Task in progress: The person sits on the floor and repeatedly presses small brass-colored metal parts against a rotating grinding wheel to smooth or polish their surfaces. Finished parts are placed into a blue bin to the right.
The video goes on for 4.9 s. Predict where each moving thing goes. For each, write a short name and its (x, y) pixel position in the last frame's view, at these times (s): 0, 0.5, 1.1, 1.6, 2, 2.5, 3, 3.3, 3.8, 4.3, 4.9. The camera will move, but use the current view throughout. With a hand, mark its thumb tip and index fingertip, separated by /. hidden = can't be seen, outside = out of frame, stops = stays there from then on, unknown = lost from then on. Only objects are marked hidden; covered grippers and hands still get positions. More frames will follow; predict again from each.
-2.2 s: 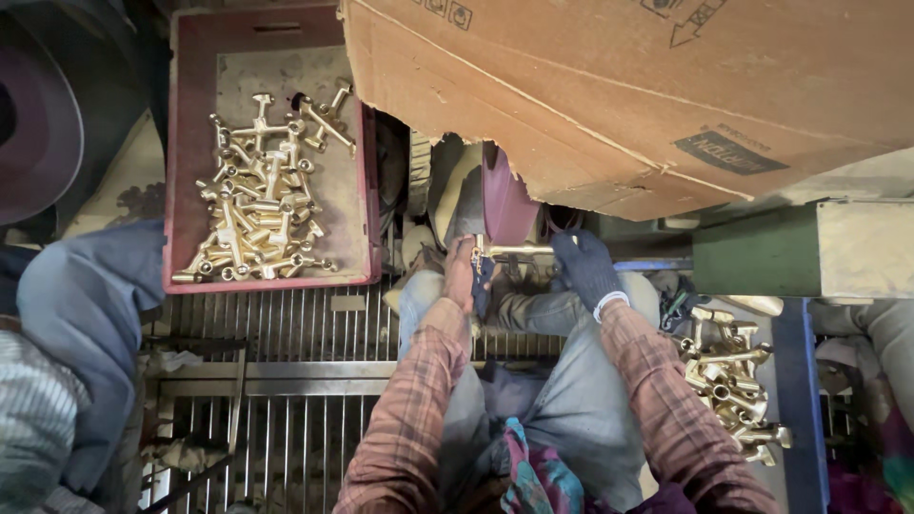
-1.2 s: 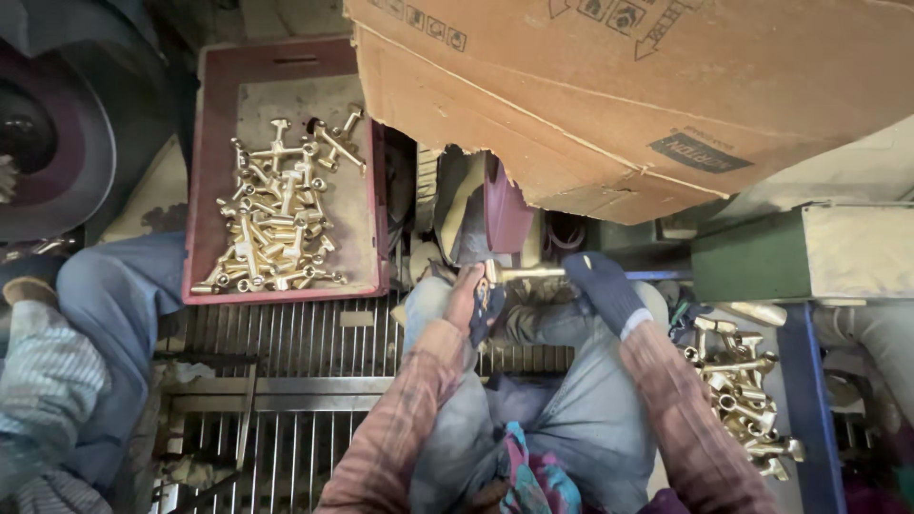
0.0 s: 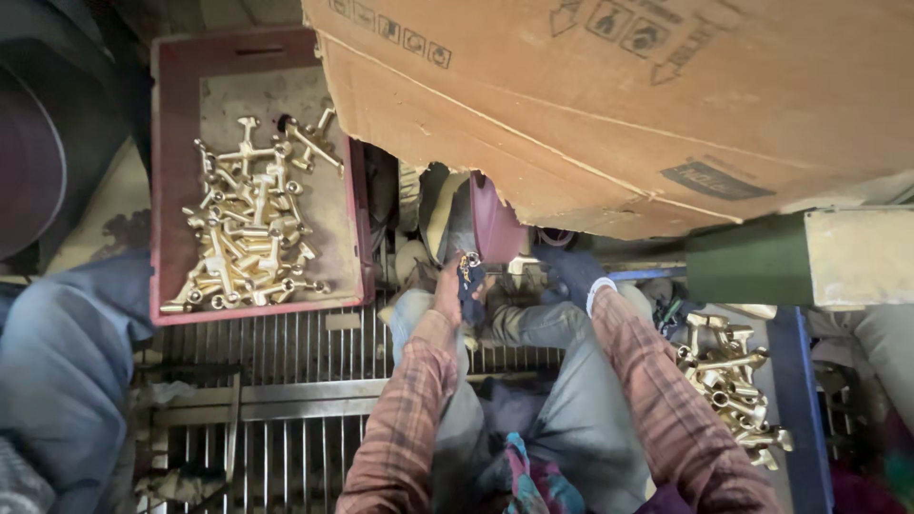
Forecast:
brass faucet body: (514, 263) (491, 311) (471, 269) (467, 268) (468, 267) (465, 262) (462, 275) (476, 290) (470, 261) (469, 272) (521, 299)
dark blue cloth pad: (471, 290) (426, 323) (408, 279) (408, 279) (413, 279) (413, 291) (405, 303) (408, 302) (407, 272) (415, 299) (459, 313)
left hand: (461, 250)/(475, 264) (439, 309)/(433, 289) (418, 259)/(417, 251) (415, 256)/(418, 254) (416, 263)/(417, 253) (414, 254)/(418, 263) (409, 267)/(412, 269) (428, 295)/(417, 276) (423, 251)/(423, 244) (421, 262)/(424, 268) (453, 273)/(463, 272)
right hand: (540, 245)/(541, 266) (546, 322)/(538, 290) (514, 275)/(515, 249) (515, 269)/(513, 252) (519, 262)/(509, 257) (523, 258)/(515, 253) (526, 278)/(514, 268) (538, 300)/(529, 274) (521, 258)/(511, 250) (512, 262)/(508, 274) (558, 302)/(556, 290)

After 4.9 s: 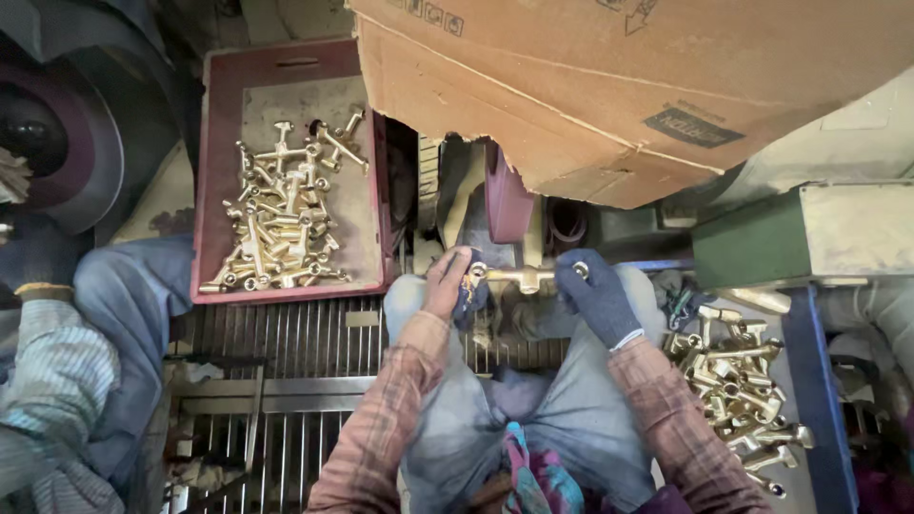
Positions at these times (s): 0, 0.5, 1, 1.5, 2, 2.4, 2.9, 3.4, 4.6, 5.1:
brass faucet body: (528, 276) (529, 247) (529, 246) (527, 245) (528, 243) (539, 259) (530, 246) (526, 243) (484, 244) (474, 244)
dark blue cloth pad: (470, 291) (485, 277) (486, 278) (490, 278) (489, 279) (483, 288) (485, 276) (484, 276) (423, 250) (419, 252)
left hand: (464, 253)/(474, 253) (467, 232)/(472, 228) (470, 234)/(478, 242) (475, 238)/(479, 245) (477, 239)/(492, 251) (467, 248)/(473, 249) (470, 229)/(475, 231) (470, 236)/(484, 245) (432, 232)/(433, 230) (425, 224)/(431, 231)
right hand: (562, 274)/(561, 265) (561, 244)/(567, 228) (560, 231)/(558, 234) (556, 226)/(554, 241) (556, 225)/(559, 245) (572, 264)/(574, 240) (557, 244)/(562, 230) (550, 226)/(556, 245) (529, 245)/(529, 221) (519, 240)/(515, 226)

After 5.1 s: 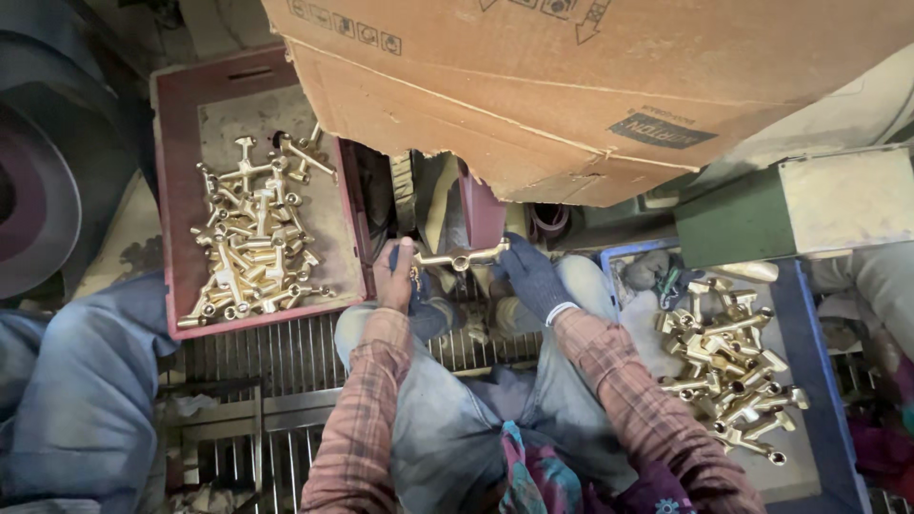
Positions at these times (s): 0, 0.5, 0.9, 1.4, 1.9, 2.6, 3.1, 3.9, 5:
brass faucet body: (460, 258) (461, 253) (459, 252) (466, 271) (464, 258) (461, 258) (522, 346) (521, 292) (511, 250)
dark blue cloth pad: (404, 271) (410, 272) (415, 285) (406, 285) (411, 272) (419, 294) (384, 344) (459, 304) (477, 288)
left hand: (408, 242)/(415, 249) (414, 246)/(415, 248) (413, 243)/(415, 246) (416, 266)/(413, 260) (423, 249)/(423, 245) (413, 252)/(424, 254) (403, 352)/(374, 328) (460, 274)/(466, 270) (463, 252)/(471, 253)
right hand: (504, 252)/(499, 237) (509, 243)/(501, 240) (512, 250)/(500, 247) (525, 271)/(515, 256) (513, 253)/(502, 239) (510, 237)/(506, 266) (499, 378)/(492, 363) (555, 295)/(559, 262) (533, 235)/(538, 249)

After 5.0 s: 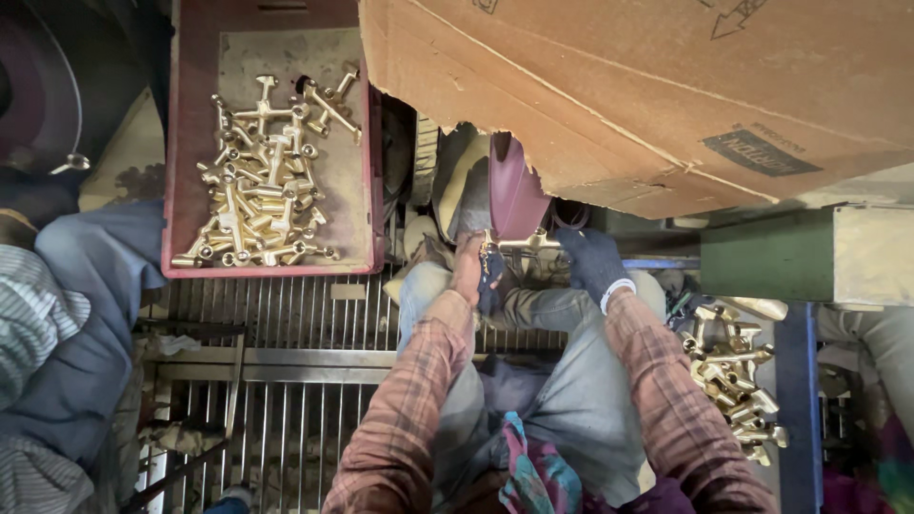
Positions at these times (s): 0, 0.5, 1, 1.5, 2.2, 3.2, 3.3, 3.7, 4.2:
brass faucet body: (534, 243) (549, 270) (541, 243) (532, 245) (490, 261) (480, 236) (479, 236) (488, 258) (486, 234)
dark blue cloth pad: (490, 276) (485, 292) (487, 273) (480, 270) (420, 260) (426, 266) (424, 264) (422, 258) (425, 243)
left hand: (481, 236)/(489, 239) (477, 254)/(483, 250) (477, 218)/(487, 221) (475, 227)/(491, 239) (452, 261)/(436, 240) (443, 216)/(442, 229) (436, 211)/(435, 230) (443, 251)/(438, 234) (446, 223)/(443, 216)
right hand: (563, 232)/(564, 247) (581, 273)/(584, 255) (568, 241)/(574, 230) (560, 229)/(563, 256) (548, 267)/(544, 233) (530, 253)/(524, 251) (534, 228)/(524, 251) (550, 265)/(543, 240) (543, 234)/(534, 222)

